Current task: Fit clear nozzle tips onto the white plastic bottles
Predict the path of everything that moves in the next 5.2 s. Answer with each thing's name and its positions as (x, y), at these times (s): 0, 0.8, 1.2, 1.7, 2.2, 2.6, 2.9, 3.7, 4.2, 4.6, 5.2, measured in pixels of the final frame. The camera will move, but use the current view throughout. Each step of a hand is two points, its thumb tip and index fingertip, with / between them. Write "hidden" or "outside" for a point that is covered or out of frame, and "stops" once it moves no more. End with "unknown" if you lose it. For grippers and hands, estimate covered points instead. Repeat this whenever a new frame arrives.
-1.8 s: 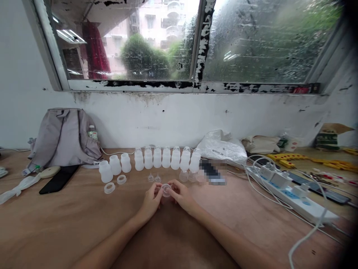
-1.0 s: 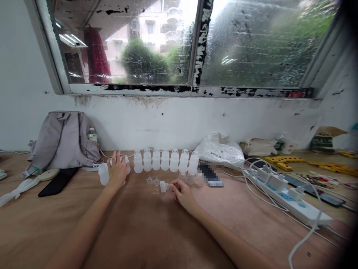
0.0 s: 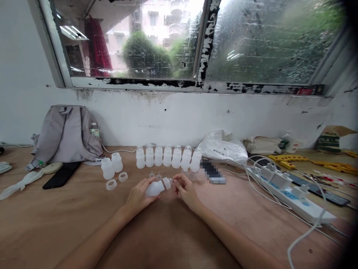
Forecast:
white collar with clear nozzle: (167, 183) (165, 190) (165, 191) (165, 192) (164, 187) (161, 186) (160, 186) (161, 186) (161, 189) (162, 187) (151, 175)
clear plastic cap: (184, 175) (184, 175) (184, 175) (184, 175) (182, 174) (179, 174) (172, 177) (166, 184) (165, 186) (166, 185) (151, 171)
left hand: (158, 196)/(157, 179) (160, 201)/(159, 186) (160, 202)/(159, 186) (160, 204)/(159, 188) (159, 198)/(157, 184) (157, 197)/(155, 183) (156, 196)/(154, 183) (158, 198)/(156, 184) (157, 199)/(154, 186) (159, 198)/(156, 184) (156, 191)/(155, 176)
right hand: (174, 180)/(174, 180) (172, 181)/(177, 192) (170, 184)/(174, 192) (165, 195)/(164, 187) (174, 179)/(172, 174) (183, 173)/(184, 170) (178, 175)/(178, 174) (173, 182)/(170, 178) (170, 185)/(168, 183) (170, 184)/(168, 181) (179, 176)/(175, 172)

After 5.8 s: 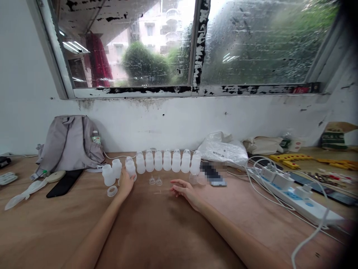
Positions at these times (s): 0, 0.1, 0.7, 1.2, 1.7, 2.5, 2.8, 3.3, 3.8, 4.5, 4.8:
white screw collar ring: hidden hidden hidden hidden hidden hidden (143, 182) (166, 189) (166, 192) (168, 192) (169, 192)
clear nozzle tip: (159, 182) (159, 182) (159, 182) (159, 182) (159, 182) (164, 192) (165, 192) (167, 190) (165, 192) (166, 192) (169, 193)
left hand: (134, 174)/(128, 165) (134, 172)/(129, 164) (134, 169)/(128, 162) (135, 174)/(131, 164) (127, 182)/(126, 180) (127, 183)/(127, 182) (144, 185)/(144, 182) (169, 194)/(166, 182) (170, 195)/(168, 183) (163, 184)/(165, 187) (167, 192)/(169, 190)
right hand: (174, 186)/(171, 182) (174, 186)/(171, 183) (173, 188)/(170, 185) (171, 191)/(169, 187) (168, 186)/(165, 187) (165, 193)/(166, 190) (171, 192)/(167, 187) (176, 190)/(171, 184) (176, 190)/(170, 185) (172, 191)/(169, 189) (173, 190)/(172, 189)

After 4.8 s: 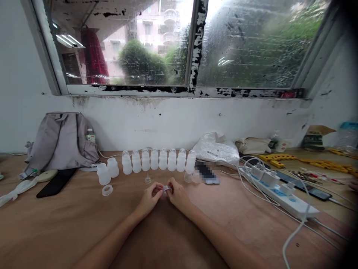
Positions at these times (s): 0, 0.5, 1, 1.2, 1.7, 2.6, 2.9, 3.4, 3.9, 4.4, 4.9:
white plastic bottle: (113, 167) (113, 167) (113, 167) (114, 168) (140, 186) (152, 193) (152, 195) (152, 195) (152, 195) (155, 199) (152, 196)
white screw collar ring: (165, 191) (166, 191) (169, 186) (169, 187) (164, 181) (162, 187) (163, 190) (162, 190) (162, 190) (165, 195) (162, 190)
clear nozzle tip: (164, 191) (165, 191) (169, 186) (169, 187) (165, 182) (166, 184) (167, 188) stops
left hand: (162, 191)/(164, 189) (159, 198)/(165, 190) (132, 170)/(131, 164) (115, 165)/(114, 161) (143, 177)/(145, 177) (157, 199)/(153, 187) (158, 201)/(155, 188) (158, 202)/(155, 188) (159, 202)/(155, 189) (160, 207)/(158, 190) (158, 201)/(155, 189)
right hand: (168, 189)/(167, 187) (169, 189)/(168, 187) (173, 186)/(167, 183) (173, 188)/(166, 184) (168, 183)/(166, 176) (168, 182)/(168, 182) (167, 182)/(173, 188) (167, 185)/(170, 187) (164, 192)/(163, 186) (164, 195)/(166, 196) (185, 171)/(185, 169)

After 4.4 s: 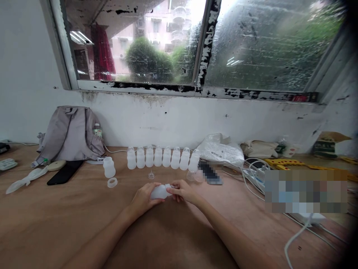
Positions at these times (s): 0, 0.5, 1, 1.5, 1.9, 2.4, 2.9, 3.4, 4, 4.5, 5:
white plastic bottle: (158, 193) (156, 190) (154, 187) (155, 188) (154, 188) (161, 187) (151, 181) (123, 164) stops
white screw collar ring: (168, 190) (166, 185) (163, 182) (164, 184) (164, 185) (164, 176) (151, 171) (122, 157) stops
clear nozzle tip: (170, 184) (170, 183) (168, 180) (168, 182) (168, 183) (166, 171) (151, 167) (121, 153) (120, 150) stops
clear plastic cap: (191, 176) (190, 175) (177, 175) (170, 181) (168, 183) (166, 172) (151, 167) (121, 153) (120, 150) stops
left hand: (163, 201)/(161, 185) (161, 195)/(159, 184) (159, 191)/(157, 182) (160, 192)/(158, 182) (161, 194)/(158, 183) (161, 192)/(162, 183) (153, 187)/(149, 181) (126, 171)/(121, 168) (125, 169)/(121, 165) (128, 182)/(129, 178) (117, 180)/(115, 177)
right hand: (167, 190)/(169, 191) (188, 169)/(189, 167) (181, 171)/(182, 174) (174, 175)/(176, 180) (172, 178)/(175, 183) (170, 178)/(169, 177) (172, 177)/(172, 178) (170, 179)/(170, 181) (169, 180)/(169, 184) (163, 185)/(164, 190) (153, 175)/(155, 175)

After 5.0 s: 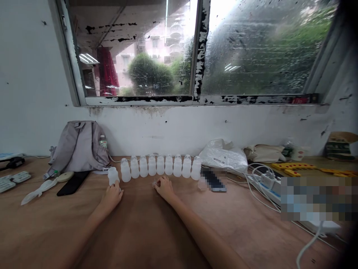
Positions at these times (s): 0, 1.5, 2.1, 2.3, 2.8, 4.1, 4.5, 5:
white plastic bottle: (114, 176) (114, 176) (114, 176) (114, 176) (114, 176) (113, 177) (132, 174) (163, 191)
white screw collar ring: hidden (168, 197) (170, 196) (172, 196) (177, 195) (169, 193) (174, 191) (177, 189)
clear nozzle tip: (155, 184) (168, 196) (169, 196) (171, 196) (175, 194) (169, 191) (175, 188) (179, 186)
left hand: (121, 190)/(119, 187) (170, 199)/(170, 189) (167, 190)/(167, 193) (168, 189)/(167, 189) (170, 206)/(175, 191) (121, 177)/(110, 176) (136, 177)/(128, 170) (164, 197)/(164, 185)
right hand: (155, 184)/(157, 184) (176, 195)/(172, 191) (174, 198)/(170, 193) (175, 194)/(174, 193) (178, 192)/(176, 189) (174, 196)/(168, 183) (177, 187)/(175, 181) (180, 184)/(181, 181)

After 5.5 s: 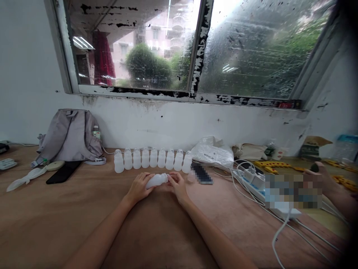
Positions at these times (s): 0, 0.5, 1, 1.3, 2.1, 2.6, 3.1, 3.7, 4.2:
right hand: (169, 176)/(170, 175) (169, 175)/(170, 176) (168, 175)/(169, 176) (168, 175)/(168, 178) (173, 172)/(173, 187) (173, 176)/(174, 181) (172, 174)/(175, 184) (169, 176)/(168, 179) (167, 178)/(167, 179)

